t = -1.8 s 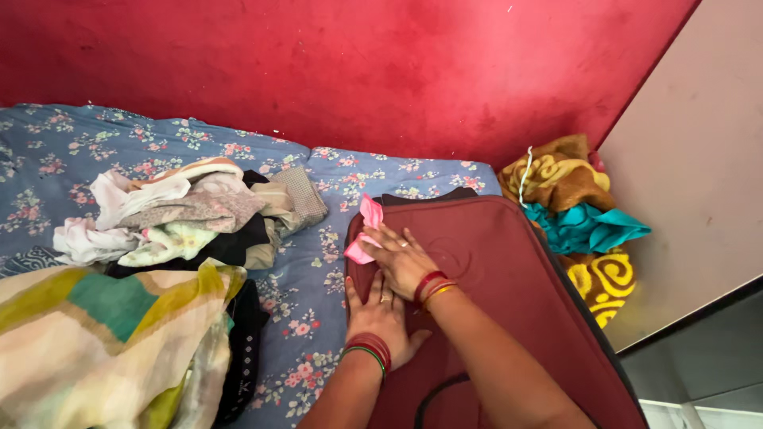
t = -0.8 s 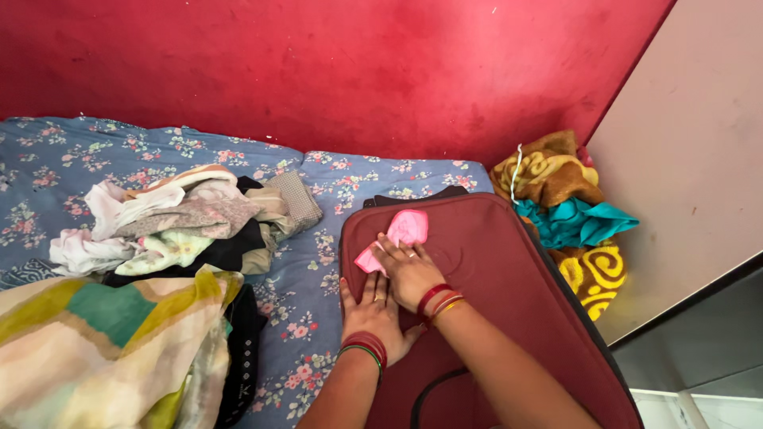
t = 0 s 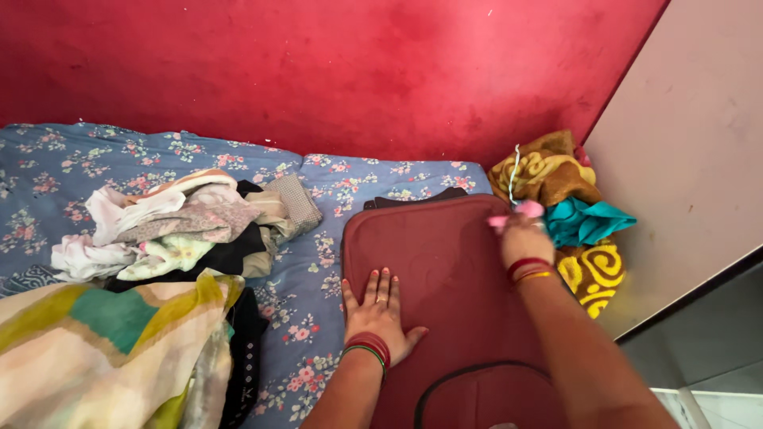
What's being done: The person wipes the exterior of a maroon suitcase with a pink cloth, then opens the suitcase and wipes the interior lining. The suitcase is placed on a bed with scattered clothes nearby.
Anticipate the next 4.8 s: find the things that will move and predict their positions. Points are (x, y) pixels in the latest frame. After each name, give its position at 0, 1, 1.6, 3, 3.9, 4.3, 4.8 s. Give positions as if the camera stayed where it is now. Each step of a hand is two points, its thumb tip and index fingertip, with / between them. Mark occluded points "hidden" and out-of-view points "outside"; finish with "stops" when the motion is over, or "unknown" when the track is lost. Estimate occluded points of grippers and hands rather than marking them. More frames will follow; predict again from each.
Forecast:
pink cloth: (519, 214) (488, 248) (472, 260) (408, 263) (501, 180) (389, 206) (482, 189)
left hand: (423, 330)/(391, 275) (424, 330)/(390, 275) (425, 328)/(391, 273) (412, 309)/(371, 267) (418, 301)/(387, 252) (417, 304)/(388, 262) (418, 304)/(386, 253)
right hand: (514, 228)/(521, 218) (475, 271)/(481, 239) (484, 282)/(486, 253) (419, 283)/(406, 269) (507, 194)/(517, 194) (351, 233)/(348, 214) (458, 220)/(468, 190)

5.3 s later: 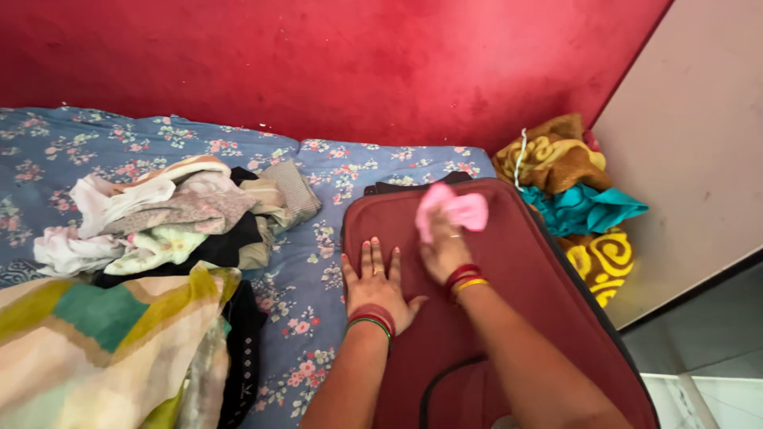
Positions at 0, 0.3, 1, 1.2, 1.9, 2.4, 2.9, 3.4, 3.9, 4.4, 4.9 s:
pink cloth: (451, 211) (413, 224) (469, 246) (436, 264) (502, 296) (468, 336) (604, 325) (559, 391) (516, 298) (519, 270) (523, 356)
maroon suitcase: (480, 307) (480, 307) (480, 307) (480, 307) (480, 307) (480, 307) (468, 317) (405, 325) stops
left hand: (423, 300)/(393, 247) (419, 305)/(392, 253) (404, 285)/(391, 253) (411, 309)/(404, 271) (394, 375)/(377, 321) (405, 363)/(380, 321) (397, 382)/(343, 311) (439, 347)/(422, 308) (496, 391)/(486, 342) (495, 390)/(483, 343) (497, 393)/(484, 349)
right hand: (425, 245)/(431, 207) (404, 256)/(403, 241) (457, 278)/(455, 250) (422, 316)/(417, 276) (463, 342)/(477, 301) (484, 379)/(463, 357) (592, 346)/(607, 341) (542, 360)/(561, 348) (508, 326)/(513, 294) (500, 304)/(510, 273) (514, 399)/(517, 362)

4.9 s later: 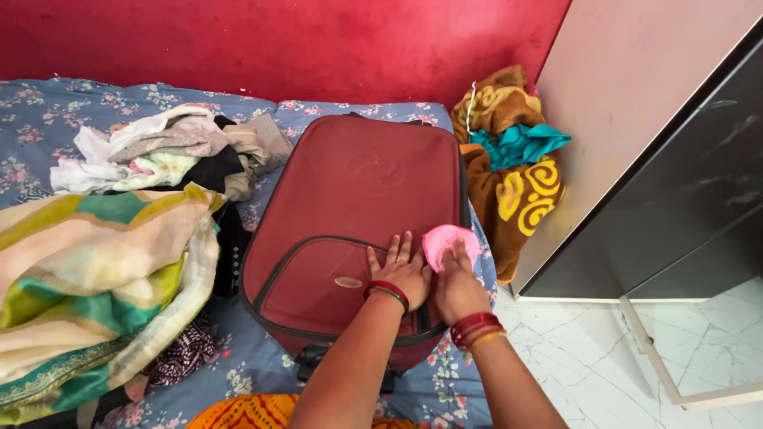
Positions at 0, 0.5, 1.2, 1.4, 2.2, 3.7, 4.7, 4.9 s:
pink cloth: (449, 244) (449, 185) (452, 246) (453, 221) (445, 151) (461, 172) (459, 217) (442, 169)
maroon suitcase: (361, 230) (361, 230) (361, 230) (361, 230) (361, 230) (361, 230) (354, 230) (340, 224)
left hand: (428, 268)/(421, 244) (425, 264)/(420, 237) (430, 268)/(423, 253) (428, 269)/(423, 242) (451, 221)/(429, 190) (449, 225)/(432, 192) (420, 336)/(420, 315) (409, 292)/(408, 274)
right hand: (442, 274)/(446, 251) (443, 210)/(447, 185) (438, 275)/(445, 257) (447, 236)/(453, 216) (436, 161)/(445, 142) (453, 175)/(463, 179) (447, 233)/(454, 228) (437, 190)/(450, 187)

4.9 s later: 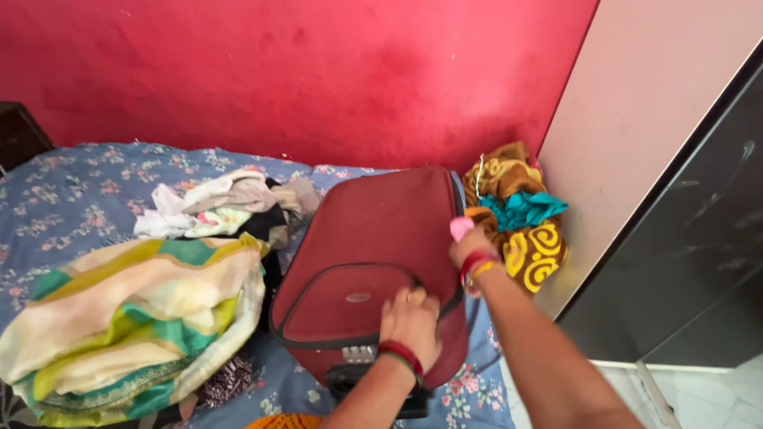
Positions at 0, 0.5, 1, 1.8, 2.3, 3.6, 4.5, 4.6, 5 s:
pink cloth: (461, 228) (434, 205) (385, 213) (441, 198) (462, 221) (481, 175) (476, 179) (485, 176) (405, 188)
maroon suitcase: (376, 272) (400, 271) (386, 255) (380, 257) (408, 254) (407, 253) (406, 251) stops
left hand: (434, 329)/(433, 314) (403, 295)/(393, 294) (369, 231)/(358, 225) (353, 219)/(347, 230) (346, 211)/(343, 209) (378, 220)/(361, 193) (379, 205)/(365, 190) stops
right hand: (457, 245)/(468, 243) (429, 219)/(453, 191) (379, 245)/(382, 216) (432, 204)/(444, 202) (461, 226)/(470, 238) (470, 191)/(473, 172) (479, 197)/(484, 180) (485, 195)/(491, 179) (399, 218)/(401, 193)

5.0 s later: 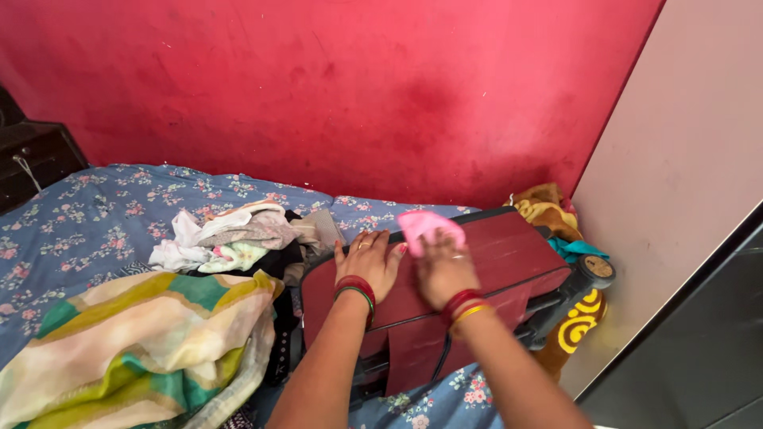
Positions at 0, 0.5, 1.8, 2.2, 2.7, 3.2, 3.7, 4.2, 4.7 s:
pink cloth: (429, 229) (418, 258) (424, 238) (510, 218) (444, 233) (409, 278) (459, 210) (411, 236) (445, 226)
left hand: (400, 247)/(383, 231) (402, 247)/(385, 230) (409, 249)/(387, 230) (412, 251)/(385, 230) (402, 247)/(382, 230) (406, 251)/(391, 230) (380, 266)/(361, 237) (366, 268)/(358, 239) (365, 268)/(357, 238)
right hand: (420, 262)/(424, 235) (432, 288)/(421, 262) (430, 260)/(427, 243) (516, 232)/(519, 220) (433, 267)/(436, 240) (424, 306)/(410, 286) (475, 222)/(478, 217) (419, 259)/(411, 232) (453, 256)/(450, 229)

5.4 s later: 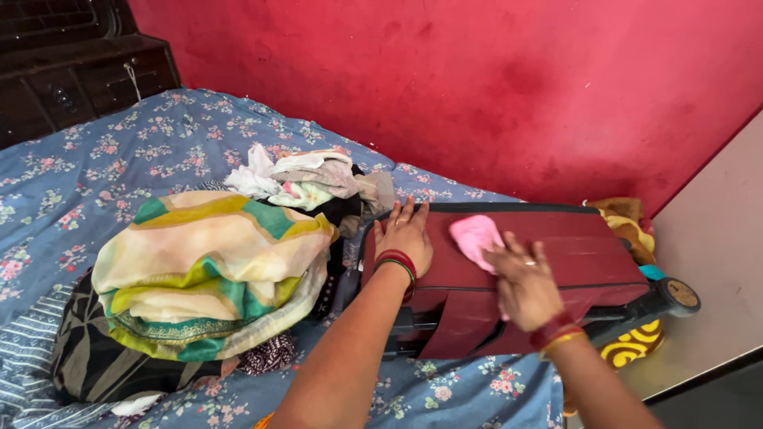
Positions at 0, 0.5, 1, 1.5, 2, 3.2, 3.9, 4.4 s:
pink cloth: (477, 240) (608, 240) (461, 203) (566, 205) (486, 232) (578, 227) (607, 227) (606, 330)
left hand: (423, 235)/(423, 203) (424, 234)/(423, 204) (423, 230)/(421, 204) (426, 229)/(425, 203) (420, 227)/(419, 202) (424, 234)/(425, 203) (478, 248)/(451, 210) (464, 237)/(448, 201)
right hand: (506, 281)/(485, 252) (630, 239)/(631, 225) (450, 237)/(442, 212) (548, 237)/(548, 215) (495, 239)/(488, 218) (586, 243)/(589, 221) (582, 233)/(590, 220) (623, 266)/(633, 283)

